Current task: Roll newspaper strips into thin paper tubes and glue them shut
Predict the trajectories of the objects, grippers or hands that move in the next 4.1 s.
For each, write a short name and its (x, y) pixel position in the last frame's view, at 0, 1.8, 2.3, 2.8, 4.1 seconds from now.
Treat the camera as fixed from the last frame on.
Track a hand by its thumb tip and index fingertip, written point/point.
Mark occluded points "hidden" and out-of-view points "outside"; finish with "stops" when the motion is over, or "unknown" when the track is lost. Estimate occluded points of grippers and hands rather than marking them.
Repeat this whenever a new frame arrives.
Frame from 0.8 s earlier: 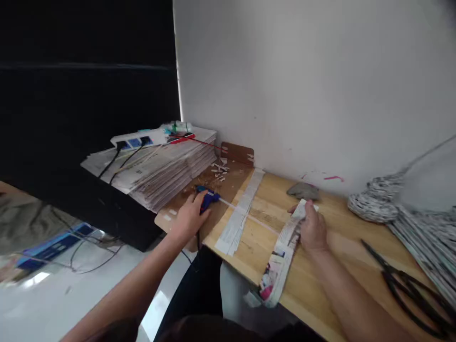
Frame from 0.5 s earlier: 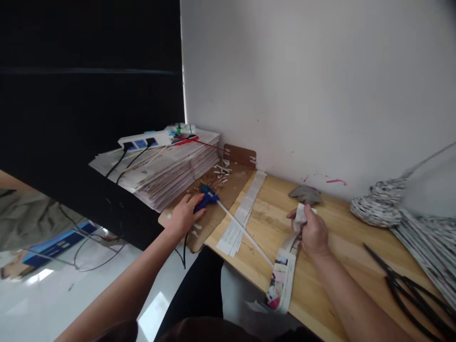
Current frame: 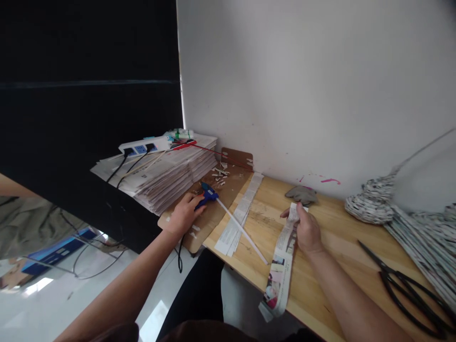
bundle of newspaper strips with colour print: (282, 260) (286, 250) (295, 241) (293, 249) (282, 254)
left hand: (203, 205)/(205, 197) (302, 214)/(304, 208) (302, 203)/(302, 205) (298, 209)/(309, 208) (295, 207)/(300, 209)

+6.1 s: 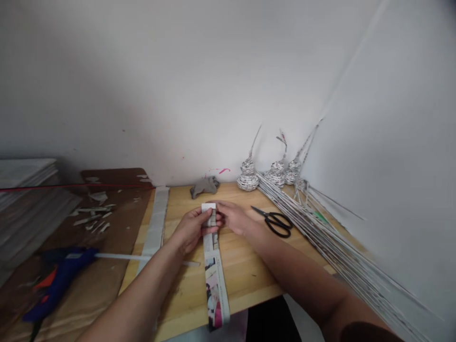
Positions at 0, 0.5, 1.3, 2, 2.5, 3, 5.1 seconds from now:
right hand: (211, 206)/(210, 211) (215, 210)/(213, 217) (214, 208)/(213, 217) (214, 210)/(212, 214) (216, 209)/(217, 218) (213, 209)/(218, 218) (214, 211)/(213, 216)

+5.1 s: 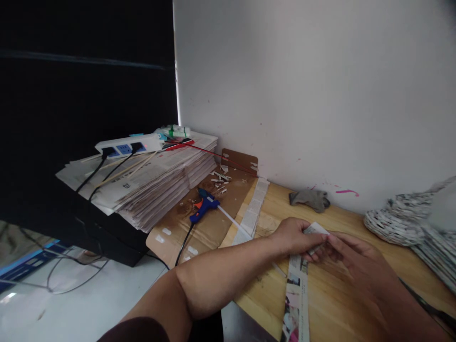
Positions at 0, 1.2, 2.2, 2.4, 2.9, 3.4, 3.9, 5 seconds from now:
bundle of newspaper strips with colour print: (297, 283) (300, 287) (306, 289) (305, 288) (305, 287) (304, 287) (305, 288) (303, 285)
left hand: (330, 237)/(327, 247) (338, 241)/(333, 248) (335, 244)/(332, 248) stops
right hand: (326, 236)/(318, 240) (329, 234)/(318, 236) (333, 234)/(326, 239) (343, 230)/(327, 233) (332, 237)/(321, 238) (332, 234)/(323, 236) (334, 232)/(332, 243) (332, 236)/(322, 234)

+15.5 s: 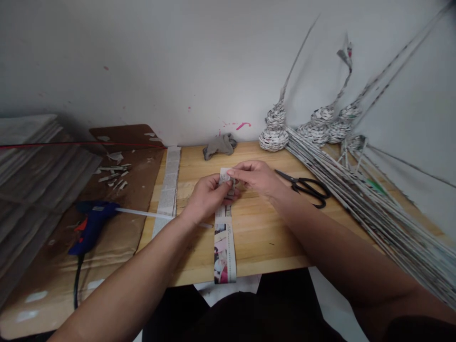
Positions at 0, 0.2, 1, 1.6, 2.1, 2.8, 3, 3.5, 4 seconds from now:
right hand: (227, 171)/(231, 175) (227, 171)/(232, 176) (213, 154)/(219, 142) (224, 160)/(229, 169) (233, 173)/(230, 178) (235, 174)/(232, 182) (236, 173)/(233, 180) (233, 174)/(233, 180) (231, 174)/(240, 180)

